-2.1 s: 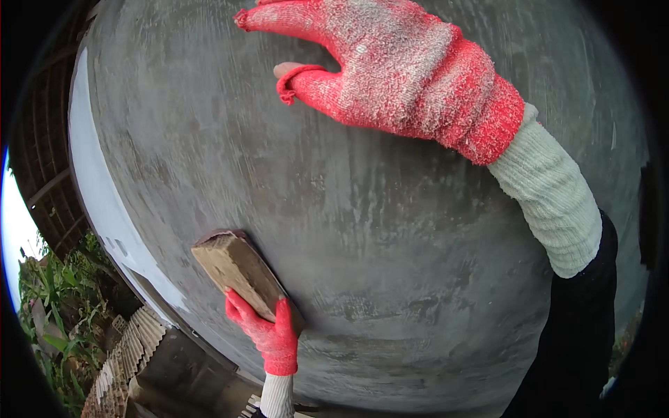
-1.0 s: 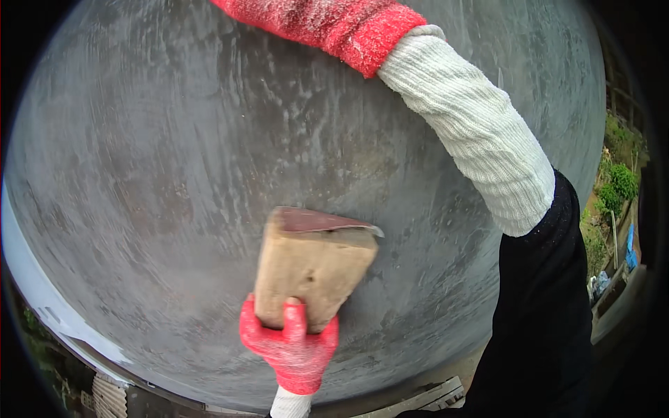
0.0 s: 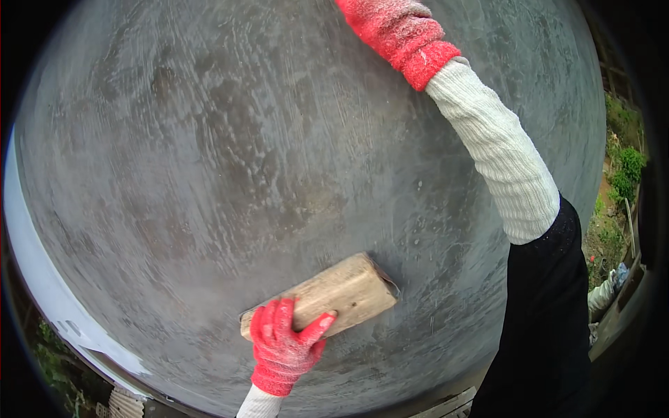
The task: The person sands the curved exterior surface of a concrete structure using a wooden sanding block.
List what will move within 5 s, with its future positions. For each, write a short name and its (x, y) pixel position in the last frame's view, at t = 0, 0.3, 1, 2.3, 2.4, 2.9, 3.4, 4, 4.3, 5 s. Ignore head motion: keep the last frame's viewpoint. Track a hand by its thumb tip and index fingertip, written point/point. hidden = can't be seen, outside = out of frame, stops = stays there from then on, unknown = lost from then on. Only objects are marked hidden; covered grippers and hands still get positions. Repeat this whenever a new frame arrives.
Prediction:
wooden sanding block: (324, 298) (310, 297) (335, 264) (373, 340) (367, 311) (383, 348) (367, 310) (213, 9) outside hidden
left hand: (311, 335)/(330, 311) (313, 325)/(334, 308) (292, 375)/(253, 368) (284, 415)/(249, 407) (282, 416)/(247, 408) (271, 417)/(243, 407) (278, 405)/(253, 393) (310, 376)/(287, 367) (291, 372)/(270, 362) (271, 303)/(237, 288)
right hand: outside (356, 333)/(297, 316) (371, 289)/(343, 274) (393, 335)/(376, 330) (391, 320)/(371, 312) (404, 339)/(380, 354) (394, 320)/(371, 316) (246, 60)/outside outside unknown

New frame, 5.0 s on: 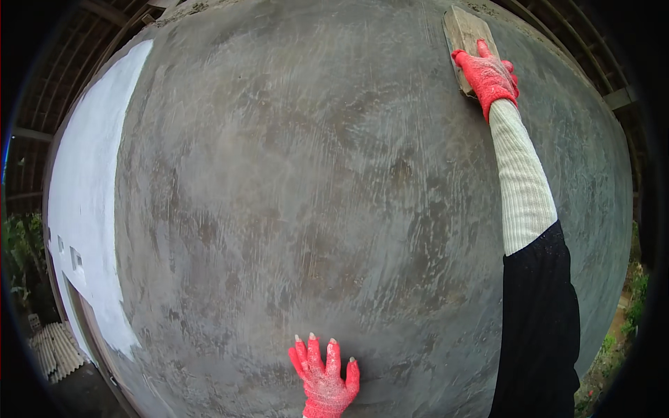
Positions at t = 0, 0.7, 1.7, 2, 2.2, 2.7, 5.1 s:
wooden sanding block: (473, 50) (388, 112) (463, 245) (411, 391) (481, 296) (474, 308) (234, 163)
left hand: (350, 362)/(334, 341) (345, 358)/(326, 336) (278, 371)/(261, 355) (248, 407)/(231, 385) outside/(215, 399) outside/(188, 409) (220, 378)/(212, 362)
right hand: (458, 53)/(485, 41) (402, 149)/(401, 99) (453, 303)/(477, 255) (426, 408)/(417, 400) (453, 352)/(482, 316) (449, 349)/(482, 317) (275, 233)/(245, 178)

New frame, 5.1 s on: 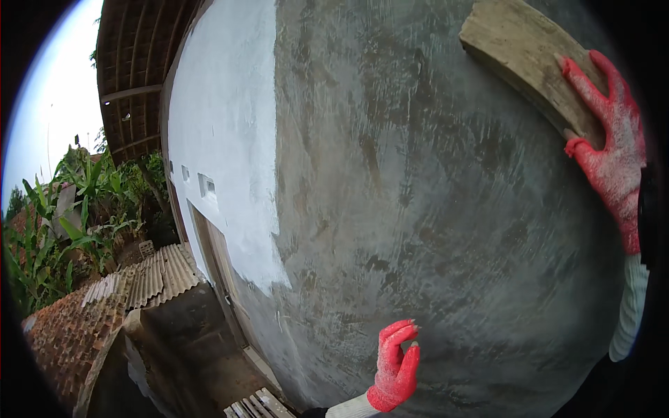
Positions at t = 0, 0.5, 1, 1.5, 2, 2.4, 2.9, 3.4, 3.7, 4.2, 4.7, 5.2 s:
wooden sanding block: (538, 68) (570, 33) (373, 127) (300, 17) (304, 44) (328, 261) (329, 268) (293, 165) (310, 278) (288, 262) (326, 236) (331, 140)
left hand: (414, 348)/(413, 328) (313, 311)/(314, 294) (397, 195)/(392, 112) (306, 22)/outside (314, 59)/(286, 25) (313, 280)/(331, 266) (322, 283)/(332, 267) (303, 193)/(275, 150) (304, 293)/(304, 275) (302, 288)/(269, 252) (323, 259)/(306, 215) (335, 175)/(312, 120)

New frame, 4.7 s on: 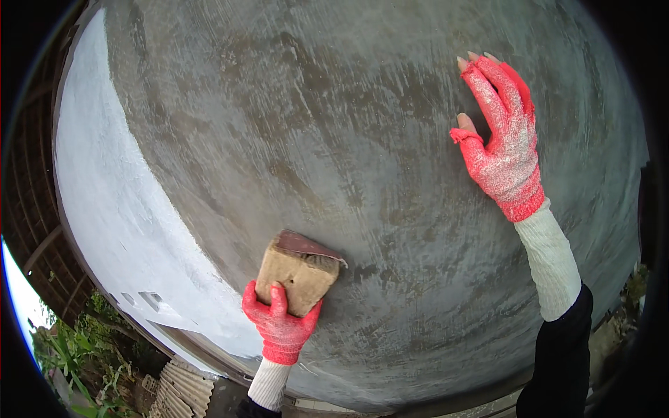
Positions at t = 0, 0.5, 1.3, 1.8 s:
wooden sanding block: (295, 277) (236, 187) (319, 228) (288, 167)
left hand: (308, 297)/(265, 275) (264, 218)/(206, 181) (326, 263)/(329, 220) (298, 214)/(265, 146)
right hand: (464, 120)/(458, 64) (474, 110)/(469, 64) (476, 102)/(481, 51) (329, 208)/(247, 165)

